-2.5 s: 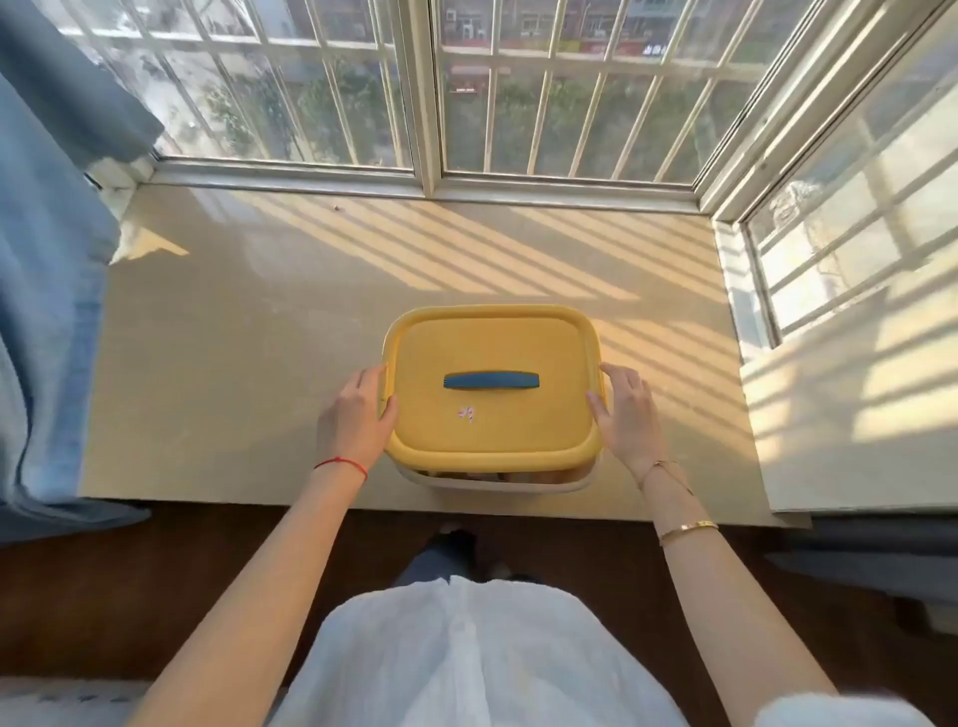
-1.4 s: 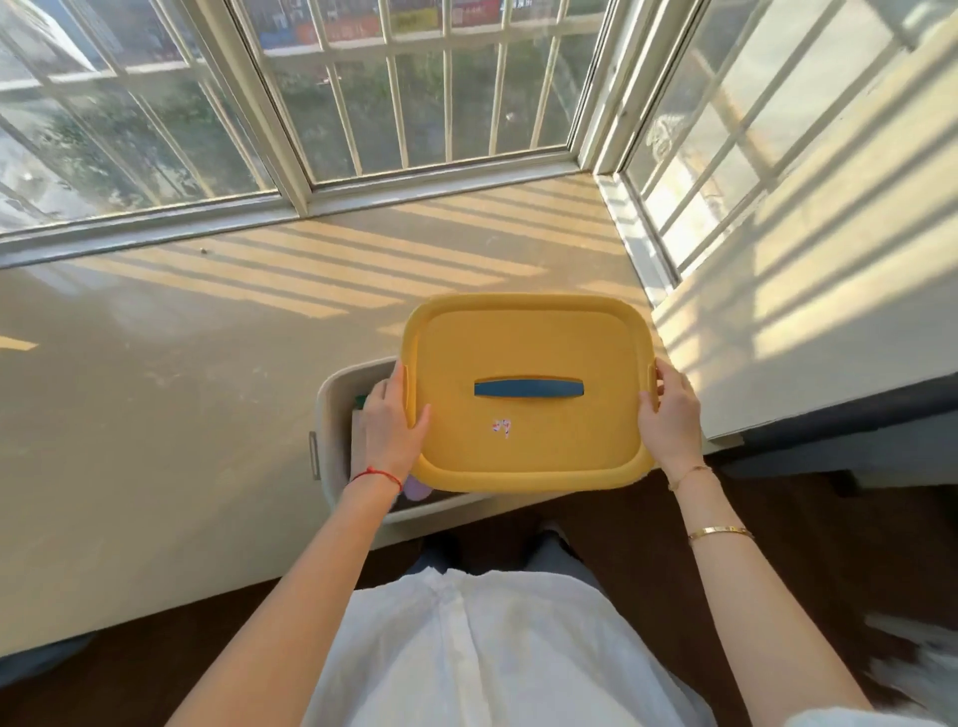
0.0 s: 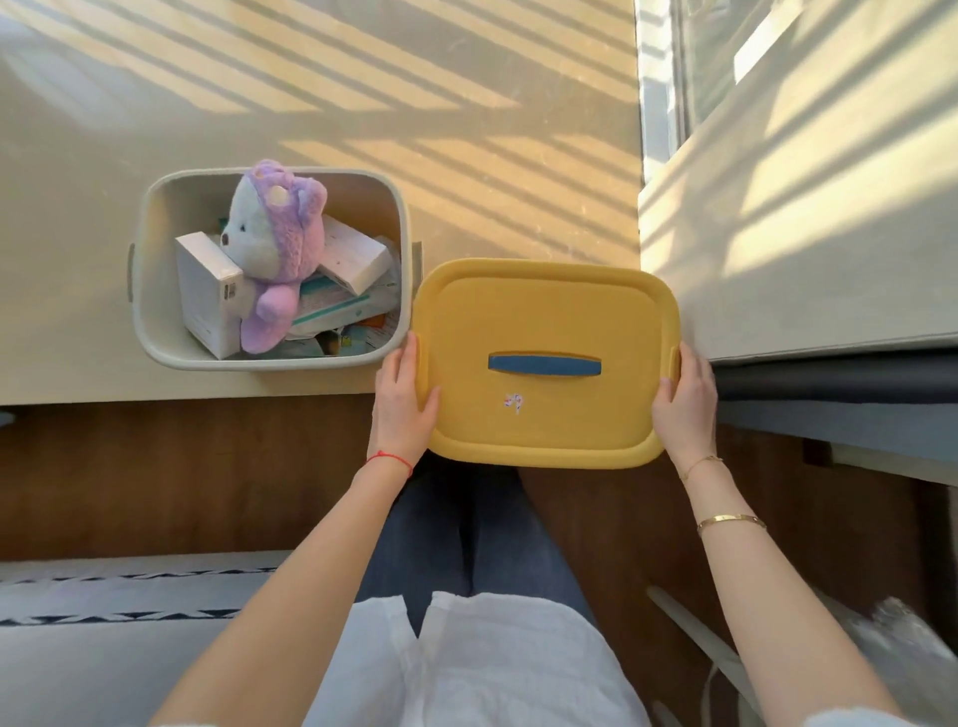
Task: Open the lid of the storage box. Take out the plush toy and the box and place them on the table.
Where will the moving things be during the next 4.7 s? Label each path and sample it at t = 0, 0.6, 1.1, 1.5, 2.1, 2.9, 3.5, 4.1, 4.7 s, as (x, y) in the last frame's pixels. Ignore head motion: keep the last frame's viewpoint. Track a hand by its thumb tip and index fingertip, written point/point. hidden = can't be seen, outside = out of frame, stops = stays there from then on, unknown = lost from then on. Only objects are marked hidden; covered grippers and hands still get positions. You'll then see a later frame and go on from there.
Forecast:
yellow lid with blue handle: (545, 364) (503, 311) stops
purple plush bear: (275, 252) (275, 252) (275, 252) (275, 252) (275, 252) (244, 217) (162, 190) outside outside
long white box: (210, 294) (210, 294) (210, 294) (210, 294) (210, 294) (194, 267) (3, 231) outside outside
left hand: (437, 385)/(406, 331) (411, 328)/(381, 285) (418, 333)/(393, 293) (341, 328)/(337, 289) (58, 253)/(42, 202) (153, 258)/(149, 219) outside outside outside
right hand: (666, 374)/(679, 342) (606, 308)/(616, 281) (591, 306)/(605, 283) (500, 271)/(506, 239) (246, 225)/(266, 192) (168, 204)/(240, 161) (85, 151)/(157, 120) outside outside

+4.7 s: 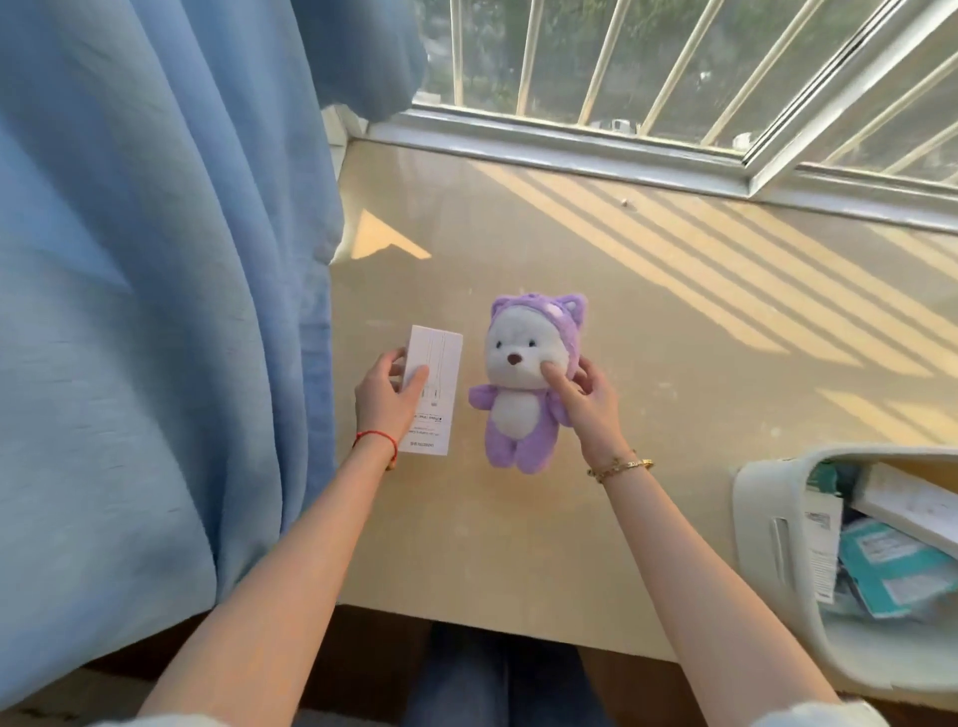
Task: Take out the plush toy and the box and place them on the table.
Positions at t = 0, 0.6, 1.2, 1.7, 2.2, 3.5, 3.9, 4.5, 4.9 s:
long white box: (910, 507) (910, 507) (910, 507) (910, 507) (896, 507) (953, 551) (954, 585) (639, 570) (489, 450)
white and blue box with black print: (820, 543) (820, 543) (820, 543) (820, 543) (835, 559) (847, 569) (836, 642) (461, 606) (366, 548)
left hand: (422, 367)/(407, 349) (418, 357)/(405, 343) (437, 437)/(438, 405) (743, 600)/(741, 558) (925, 620)/(903, 566) (940, 620)/(882, 554) outside/(870, 660) (472, 692)/(409, 610) (351, 583)/(316, 522)
right hand: (545, 365)/(552, 360) (524, 364)/(542, 355) (667, 477)/(683, 442) outside outside outside outside (665, 644)/(690, 604) (470, 480)/(502, 465)

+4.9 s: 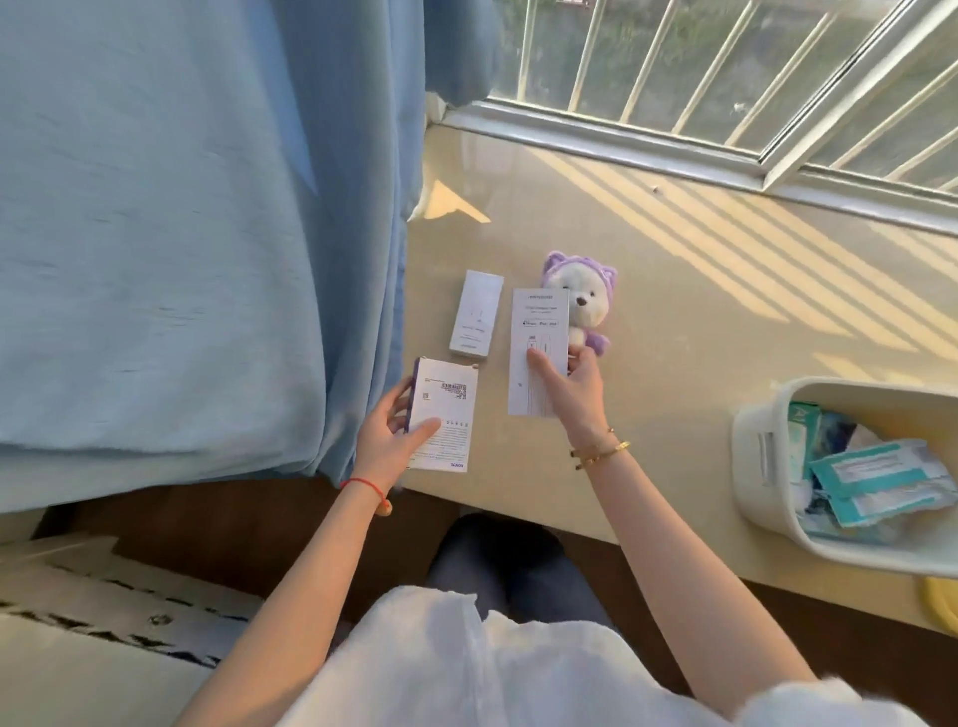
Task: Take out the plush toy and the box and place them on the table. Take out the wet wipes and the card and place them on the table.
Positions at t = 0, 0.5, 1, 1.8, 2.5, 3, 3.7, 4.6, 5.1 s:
long white box: (539, 351) (479, 305) (479, 310) stops
teal wet wipes pack with white flap: (801, 447) (801, 447) (801, 447) (801, 447) (801, 447) (811, 459) (766, 454) (809, 471) (856, 479)
teal wet wipes pack with barcode: (883, 481) (883, 481) (883, 481) (883, 481) (883, 481) (852, 485) (833, 500) (898, 498) (954, 509)
left hand: (439, 421)/(415, 378) (440, 410)/(423, 383) (436, 411)/(418, 391) (507, 440)/(509, 409) (887, 547)/(878, 507) (844, 474)/(819, 437) (796, 469)/(761, 430) (847, 484)/(797, 433) (911, 503)/(878, 466)
right hand: (532, 351)/(553, 351) (470, 302)/(494, 305) (480, 311)/(498, 310) (678, 473)/(689, 442) outside (932, 484)/(927, 450) (880, 491)/(870, 462) outside outside

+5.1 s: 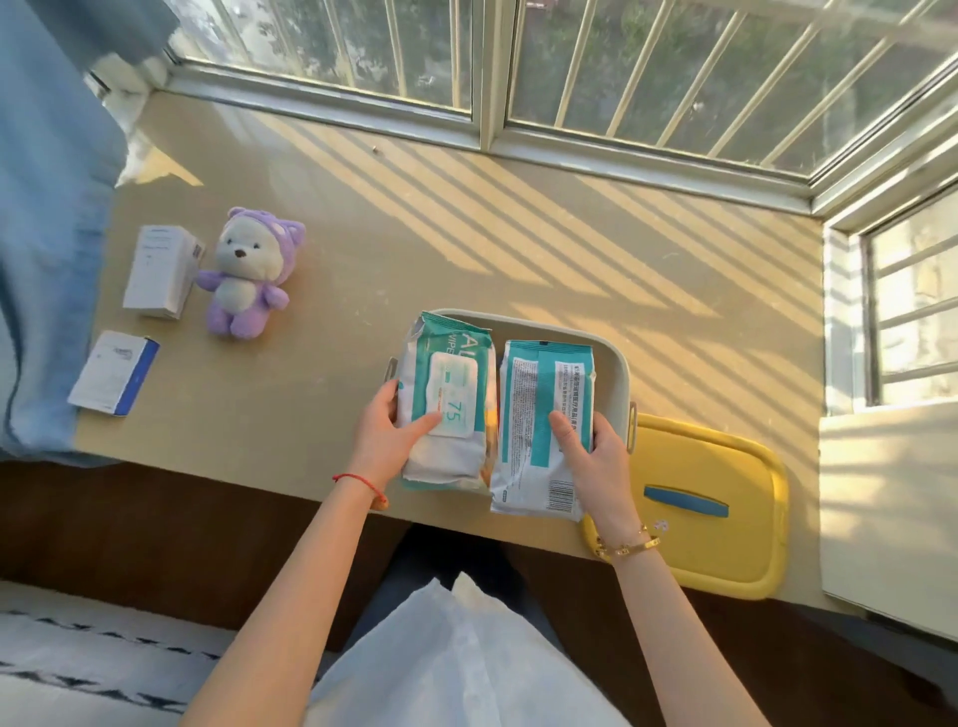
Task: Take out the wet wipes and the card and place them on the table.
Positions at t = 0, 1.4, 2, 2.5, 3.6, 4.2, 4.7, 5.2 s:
teal wet wipes pack with white flap: (448, 402) (208, 378) (260, 382) (272, 380) (157, 380) (192, 367) stops
teal wet wipes pack with barcode: (543, 427) (254, 383) (302, 388) (295, 388) (177, 384) (162, 387) stops
blue pterosaur booklet: hidden (235, 395) (289, 377) hidden (300, 389) stops
left hand: (438, 414)/(423, 381) (150, 381)/(150, 350) (223, 384)/(207, 343) (236, 386)/(211, 342) (131, 376)/(138, 355) (46, 376)/(60, 354) (95, 386)/(113, 362) (380, 404)/(387, 375)
right hand: (553, 418)/(558, 413) (209, 365)/(240, 365) (275, 368)/(296, 374) (269, 369)/(289, 374) (146, 370)/(173, 378) (160, 392)/(186, 370) (310, 439)/(331, 415) (552, 430)/(576, 411)

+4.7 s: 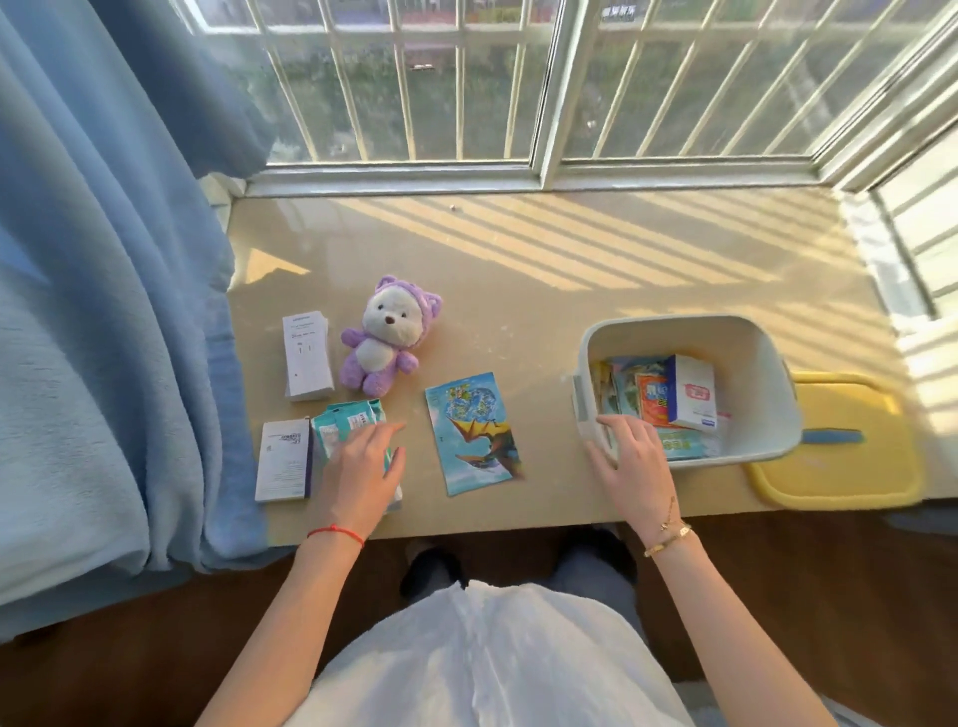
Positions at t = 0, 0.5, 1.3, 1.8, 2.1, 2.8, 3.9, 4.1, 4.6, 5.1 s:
white and blue box with red stamp: (692, 393) (692, 393) (691, 388) (694, 390) (716, 387) (719, 385) (518, 361) (536, 314) (535, 294) (477, 333)
orange sachet: (653, 399) (653, 399) (653, 399) (643, 402) (659, 401) (627, 412) (425, 372) (459, 324) (492, 327) (497, 328)
left hand: (400, 448)/(402, 424) (628, 404)/(622, 379) (658, 403)/(629, 385) (625, 406)/(617, 391) (638, 399)/(638, 394) (593, 419)/(587, 411) (374, 359)/(378, 354) (419, 310)/(422, 305) (466, 321)/(466, 314) (400, 346)/(399, 339)
right hand: (591, 445)/(599, 422) (752, 393)/(761, 374) (679, 387)/(708, 371) (690, 387)/(708, 364) (718, 381)/(730, 356) (725, 379)/(731, 344) (514, 352)/(544, 326) (535, 303)/(562, 282) (534, 283)/(555, 268) (476, 323)/(495, 301)

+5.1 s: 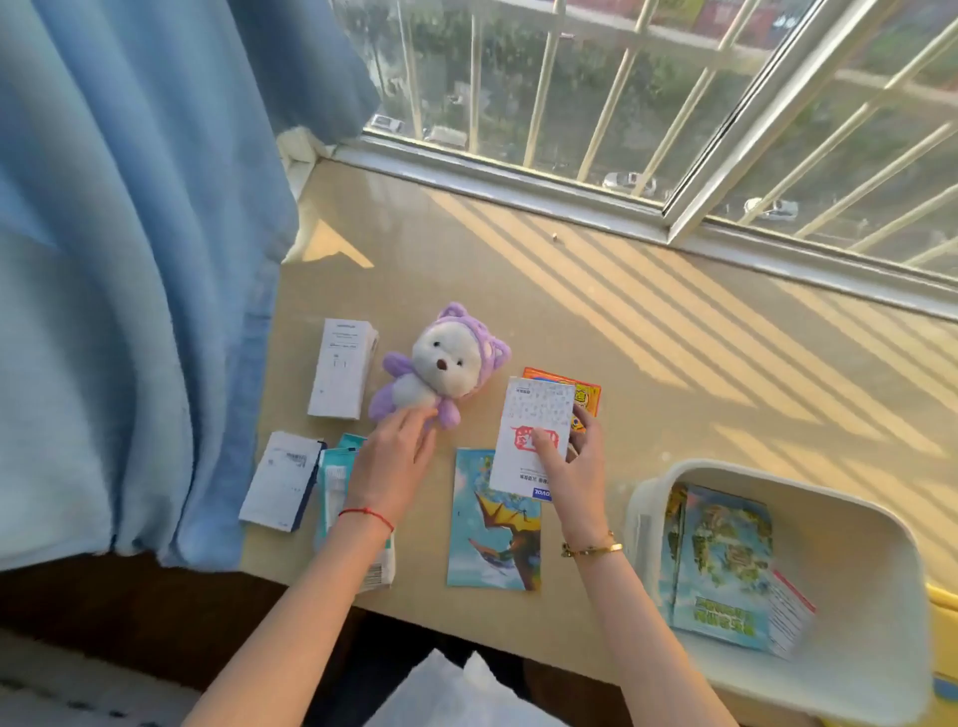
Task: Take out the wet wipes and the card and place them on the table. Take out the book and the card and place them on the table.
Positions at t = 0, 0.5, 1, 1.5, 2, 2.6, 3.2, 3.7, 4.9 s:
white and blue box with red stamp: (531, 436) (292, 499) (268, 487) (268, 495) stops
blue booklet with island map cover: (724, 567) (724, 567) (724, 567) (724, 567) (724, 567) (724, 567) (724, 567) (736, 567) (765, 593)
orange-edged sachet with white label: (790, 610) (790, 610) (790, 610) (790, 610) (790, 610) (790, 610) (790, 610) (770, 610) (851, 587)
left hand: (433, 429)/(435, 416) (144, 566)/(154, 539) (113, 548)/(128, 523) (101, 575)/(112, 546) outside/(350, 709) outside (735, 577)/(719, 544) (707, 566)/(678, 531) (719, 584)/(689, 545)
right hand: (535, 431)/(567, 405) (277, 497)/(319, 467) (252, 485)/(292, 462) (265, 569)/(292, 536) outside outside (837, 612)/(837, 583) (788, 559)/(783, 537) (891, 600)/(903, 599)

